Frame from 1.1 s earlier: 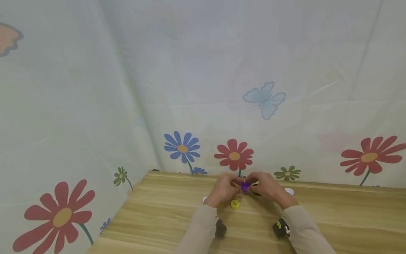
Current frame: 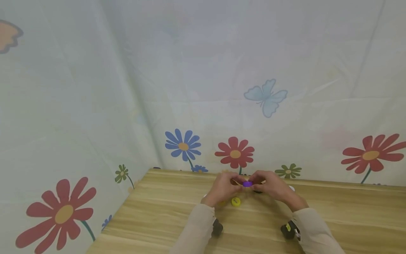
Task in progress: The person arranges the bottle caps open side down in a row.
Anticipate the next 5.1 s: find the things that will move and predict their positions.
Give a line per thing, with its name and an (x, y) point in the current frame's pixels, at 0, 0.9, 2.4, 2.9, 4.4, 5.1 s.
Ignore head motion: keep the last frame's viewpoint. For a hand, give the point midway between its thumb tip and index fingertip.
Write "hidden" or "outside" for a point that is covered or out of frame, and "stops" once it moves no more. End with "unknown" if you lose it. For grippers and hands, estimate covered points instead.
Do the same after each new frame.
purple bottle cap: (247, 184) (248, 186) (249, 192) (249, 197) (249, 202) (249, 202)
wooden toothpick: (237, 182) hidden hidden hidden hidden (247, 181)
left hand: (240, 184) (241, 185) (243, 192) (242, 197) (246, 188) (249, 182)
right hand: (245, 183) (245, 187) (245, 193) (245, 197) (254, 185) (258, 181)

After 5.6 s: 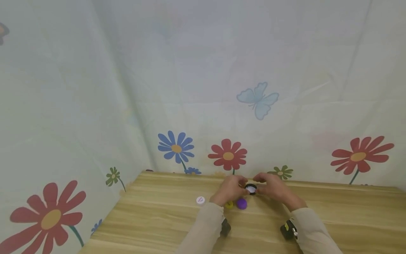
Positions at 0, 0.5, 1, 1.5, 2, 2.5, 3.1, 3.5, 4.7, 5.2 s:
large black bottle cap: (251, 189) (251, 189) (252, 188) (253, 185) (254, 185) (255, 185) (257, 186) (256, 187) (255, 193) (255, 198)
left hand: (243, 185) (244, 188) (245, 186) (246, 184) (247, 184) (248, 185) (248, 184) (248, 185) (249, 193) (249, 198)
right hand: (250, 184) (248, 187) (249, 186) (250, 184) (252, 184) (253, 187) (254, 186) (253, 183) (252, 192) (253, 198)

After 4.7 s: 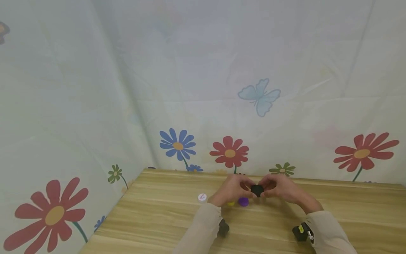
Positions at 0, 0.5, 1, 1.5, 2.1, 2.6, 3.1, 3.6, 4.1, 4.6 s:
large black bottle cap: (257, 190) (257, 196) (257, 199) stops
wooden toothpick: hidden hidden hidden hidden (250, 191) (250, 180) (256, 184) hidden hidden hidden
wooden toothpick: hidden hidden hidden hidden (269, 191) (282, 181) (275, 182) hidden hidden hidden
left hand: (251, 190) (250, 195) (249, 198) (249, 198) (253, 193) (253, 180) (257, 182) (255, 184) stops
right hand: (254, 189) (255, 195) (255, 199) (254, 200) (257, 194) (265, 179) (264, 179) (262, 185) stops

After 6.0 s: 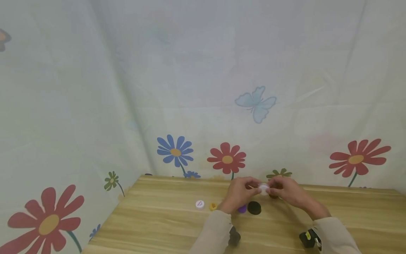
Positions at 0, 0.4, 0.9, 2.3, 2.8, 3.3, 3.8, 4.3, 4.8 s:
plain white bottle cap: (264, 188) (265, 191) (266, 193) (268, 205) (268, 207) stops
left hand: (256, 185) (257, 188) (259, 193) (261, 204) (261, 206) (262, 205) (266, 191) stops
right hand: (261, 188) (262, 188) (262, 194) (265, 204) (265, 207) (266, 202) (274, 189) stops

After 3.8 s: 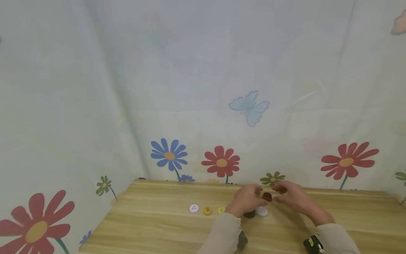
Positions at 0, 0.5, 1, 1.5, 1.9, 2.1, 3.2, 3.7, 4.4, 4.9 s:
brown bottle cap: (267, 197) (267, 197) (268, 197) (269, 195) (267, 191) (267, 192) (270, 199) (272, 202) (274, 208) (274, 210)
left hand: (260, 194) (261, 193) (261, 194) (261, 194) (259, 190) (261, 190) (264, 197) (266, 202) (267, 208) (268, 209)
right hand: (267, 192) (268, 194) (267, 194) (263, 195) (260, 190) (262, 190) (266, 198) (268, 203) (271, 208) (270, 209)

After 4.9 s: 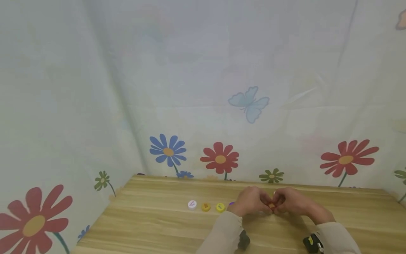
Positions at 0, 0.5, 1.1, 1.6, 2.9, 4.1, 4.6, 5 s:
left hand: (266, 206) (265, 199) (268, 191) (269, 193) (270, 188) (272, 189) (275, 193) (276, 198)
right hand: (269, 205) (269, 199) (274, 188) (274, 192) (273, 188) (274, 188) (276, 193) (276, 197)

